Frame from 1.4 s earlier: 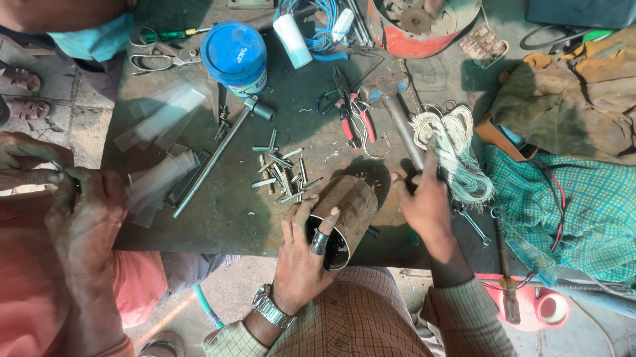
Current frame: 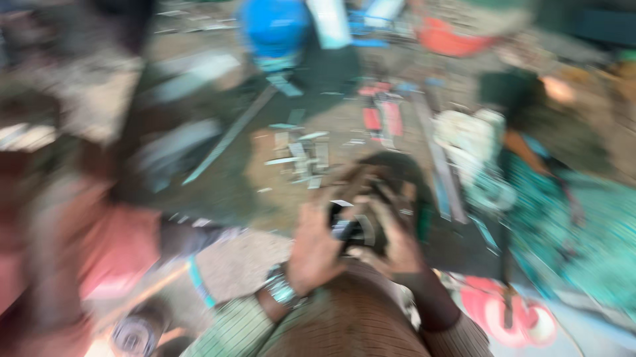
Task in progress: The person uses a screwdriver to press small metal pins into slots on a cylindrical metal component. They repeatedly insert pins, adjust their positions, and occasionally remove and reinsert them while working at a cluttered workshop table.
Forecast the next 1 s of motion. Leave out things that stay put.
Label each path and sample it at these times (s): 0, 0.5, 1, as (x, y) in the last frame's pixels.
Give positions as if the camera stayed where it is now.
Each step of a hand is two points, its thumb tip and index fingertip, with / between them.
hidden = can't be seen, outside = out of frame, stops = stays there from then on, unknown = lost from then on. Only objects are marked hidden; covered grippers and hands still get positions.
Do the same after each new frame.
rusty metal cylinder: (362, 213) (350, 207) (348, 208)
bundle of white string: (484, 159) (477, 150) (525, 153)
right hand: (353, 245)/(374, 190) (455, 193)/(476, 168) (557, 197)/(548, 182)

